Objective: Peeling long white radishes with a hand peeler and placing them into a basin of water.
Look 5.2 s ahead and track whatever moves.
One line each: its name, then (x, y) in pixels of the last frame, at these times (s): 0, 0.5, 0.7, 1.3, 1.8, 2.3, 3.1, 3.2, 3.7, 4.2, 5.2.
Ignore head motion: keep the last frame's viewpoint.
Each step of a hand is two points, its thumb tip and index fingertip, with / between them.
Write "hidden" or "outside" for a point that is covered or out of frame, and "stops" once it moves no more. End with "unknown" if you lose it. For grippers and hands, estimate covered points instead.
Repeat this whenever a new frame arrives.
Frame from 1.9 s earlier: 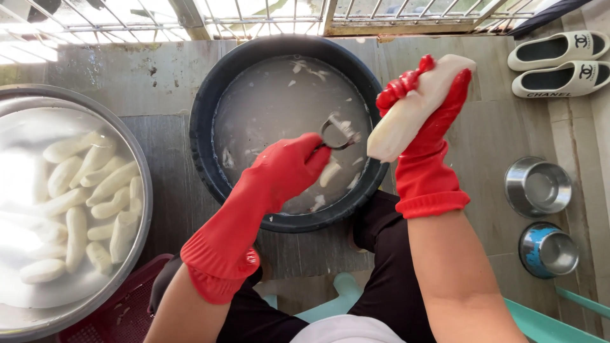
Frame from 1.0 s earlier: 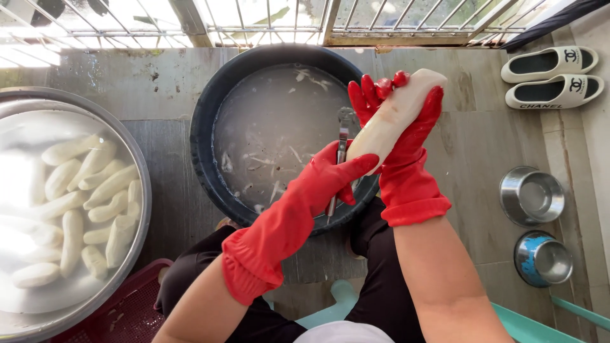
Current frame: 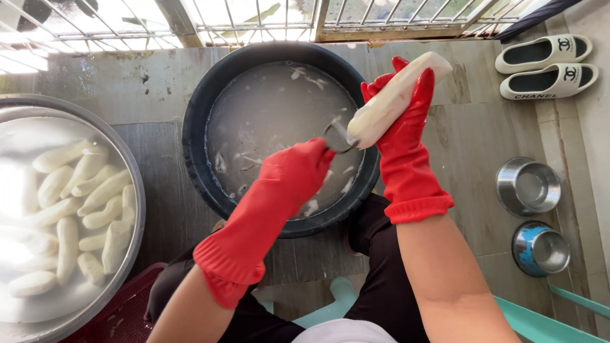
metal hand peeler: (338, 137) (355, 124) (319, 154) (337, 147) (349, 135) (363, 122) (336, 155) (327, 135) (305, 146) (254, 185) (257, 139)
long smooth white radish: (397, 100) (384, 102) (404, 102) (399, 104) (388, 105) (391, 116) (401, 109) (399, 108) (370, 108) (321, 149) (294, 152)
left hand: (326, 151)/(312, 167) (341, 143)/(332, 146) (304, 168)/(300, 173) (321, 158)/(314, 174) (333, 152)/(321, 167) (342, 142)/(336, 160) (324, 164)/(319, 180) (319, 153)/(325, 168) (301, 161)/(304, 162) (260, 183)/(254, 181) (274, 136)/(273, 140)
right hand: (433, 78)/(397, 63) (408, 83)/(377, 69) (442, 76)/(410, 64) (436, 75)/(397, 71) (426, 75)/(387, 72) (427, 81)/(385, 85) (438, 84)/(413, 72) (434, 85)/(410, 72) (397, 85)/(372, 81) (313, 139)/(320, 145) (308, 137)/(303, 154)

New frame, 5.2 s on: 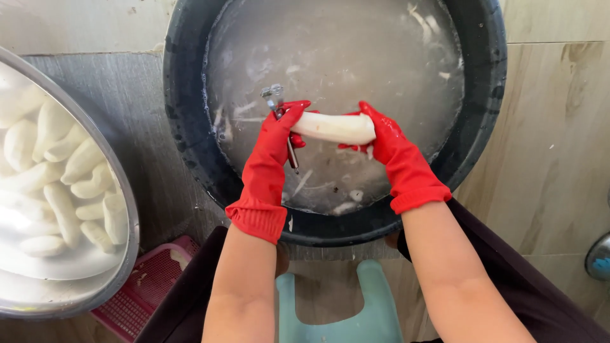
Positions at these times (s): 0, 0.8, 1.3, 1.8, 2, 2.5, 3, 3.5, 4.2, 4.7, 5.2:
metal hand peeler: (276, 105) (314, 142) (315, 151) (325, 147) (319, 129) (360, 122) (358, 128) (331, 151) (337, 145) (344, 179) (368, 123)
long smooth white radish: (332, 128) (347, 133) (334, 139) (346, 131) (362, 129) (372, 151) (371, 143) (374, 141) (379, 147) (379, 134) (372, 133)
left hand: (303, 105)/(302, 104) (339, 150)/(336, 151) (339, 156)/(337, 165) (359, 155)/(349, 159) (336, 138)/(324, 147) (356, 143)/(346, 147) (353, 153)/(340, 156) (339, 168)/(325, 179) (349, 165)/(335, 172) (330, 213)/(338, 184) (358, 147)/(345, 153)
right hand: (357, 106)/(346, 129) (384, 90)/(359, 94) (357, 111)/(361, 109) (348, 102)/(337, 107) (383, 99)/(343, 104) (386, 120)/(357, 110) (393, 114)/(364, 105) (412, 118)/(372, 115) (402, 118)/(374, 109) (412, 116)/(380, 105) (403, 109)/(366, 106)

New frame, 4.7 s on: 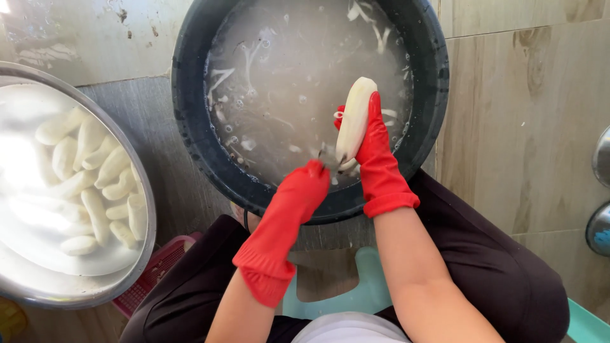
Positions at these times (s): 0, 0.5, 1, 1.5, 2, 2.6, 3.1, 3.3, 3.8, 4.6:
metal hand peeler: (328, 160) (343, 110) (338, 100) (316, 137) (319, 170) (289, 157) (273, 105) (264, 128) (277, 118) hidden
long smooth white radish: (355, 120) (349, 120) (345, 127) (357, 120) (353, 123) (354, 125) (314, 136) (307, 137) (317, 125) hidden
left hand: (318, 191)/(324, 165) (335, 130)/(328, 139) (334, 116)/(327, 125) (317, 155)/(313, 160) (314, 177)/(307, 179) (299, 166)/(295, 168) (300, 116)/(295, 110) (290, 126)/(283, 124) (306, 133)/(295, 124) (272, 70)/(271, 68)
right hand: (377, 100)/(354, 96) (370, 95)/(343, 98) (373, 96)/(342, 98) (386, 99)/(353, 103) (378, 98)/(354, 104) (341, 133)/(360, 133) (334, 120)/(329, 121) (345, 116)/(346, 111) (347, 123)/(349, 113) (347, 137)/(363, 123)

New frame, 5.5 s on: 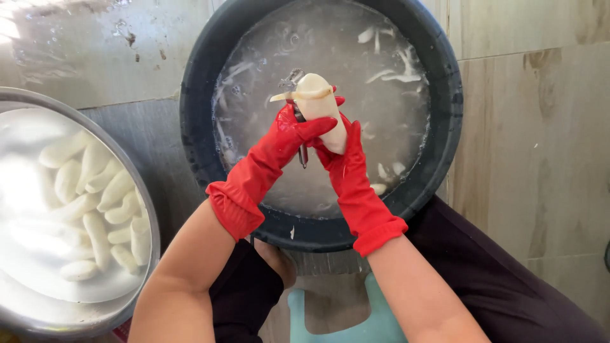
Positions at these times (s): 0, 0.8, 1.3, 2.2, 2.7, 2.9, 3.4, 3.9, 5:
metal hand peeler: (296, 100) (286, 117) (171, 189) (180, 292) (200, 286) (181, 303) (270, 188) (256, 241) (339, 186)
long smooth white radish: (321, 112) (319, 151) (243, 175) (126, 266) stops
knobbly white radish: (192, 278) (192, 278) (192, 278) (192, 278) (209, 274) (197, 295) (302, 181) (343, 180) (367, 134)
left hand: (341, 120)/(328, 100) (306, 129)/(300, 116) (203, 193)/(203, 173) (185, 287)/(183, 291) (221, 278)/(218, 284) (215, 296)/(198, 293) (282, 210)/(275, 193) (265, 272)/(263, 207) (337, 227)/(335, 213)
right hand: (358, 122)/(334, 113) (342, 154)/(332, 161) (316, 154)/(301, 155) (331, 236)/(334, 220) (330, 237)/(335, 220) (318, 233)/(324, 215) (290, 176)/(299, 158) (333, 183)/(344, 175) (388, 112)/(339, 105)

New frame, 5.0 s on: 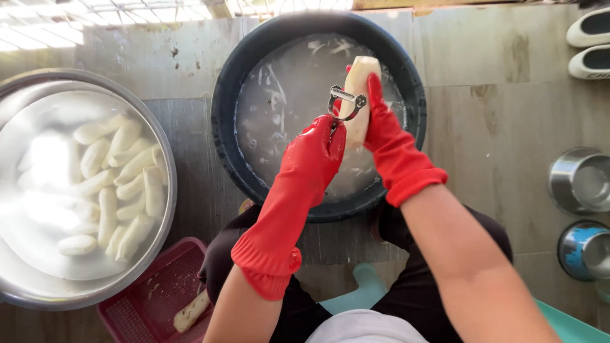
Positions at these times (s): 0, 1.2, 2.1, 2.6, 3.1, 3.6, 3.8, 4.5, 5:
metal hand peeler: (345, 105) (370, 85) (348, 115) (376, 75) (360, 90) (379, 89) (368, 113) (380, 81) (364, 126)
knobbly white radish: (360, 100) (386, 59) (426, 37) (396, 64) (414, 57) (404, 67) (414, 59) (398, 55) (429, 53)
left hand: (343, 131)/(340, 131) (353, 114)/(356, 112) (336, 137)/(329, 149) (361, 107)/(361, 121) (351, 117)/(349, 139) (361, 118)/(362, 123) (354, 134)/(351, 147) (365, 111)/(367, 109) (351, 144)/(344, 154)
right hand: (375, 71)/(342, 77) (395, 40)/(395, 20) (458, 15)/(440, 5) (421, 43)/(387, 16) (454, 44)/(411, 26) (416, 52)/(393, 21) (438, 38)/(407, 33) (427, 40)/(388, 28) (476, 31)/(432, 17)

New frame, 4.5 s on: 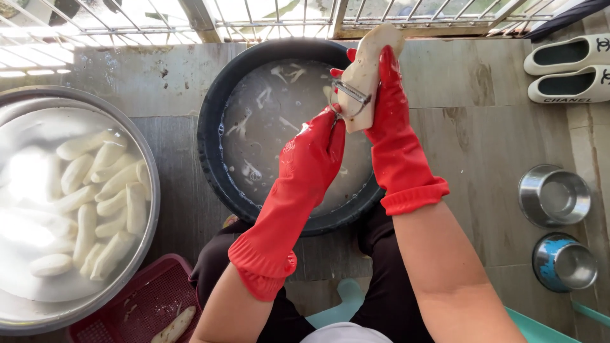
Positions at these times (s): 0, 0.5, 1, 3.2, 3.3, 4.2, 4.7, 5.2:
metal hand peeler: (349, 100) (337, 141) (343, 95) (343, 119) (339, 135) (339, 138) (328, 107) (325, 92)
knobbly white radish: (367, 78) (394, 77) (367, 91) (369, 85) (381, 80) (371, 85) (352, 96) (334, 106)
left hand: (335, 126)/(338, 125) (325, 157)/(320, 167) (332, 122)/(333, 130) (333, 144)/(334, 128) (327, 151)/(325, 145) (326, 152)/(322, 161) (318, 131)/(314, 148) (315, 117)/(317, 114)
right hand: (389, 65)/(358, 55) (428, 58)/(395, 46) (386, 60)/(364, 40) (365, 110)/(378, 106) (410, 62)/(400, 71) (401, 72)/(369, 67) (372, 69)/(345, 71) (343, 85)/(331, 71)

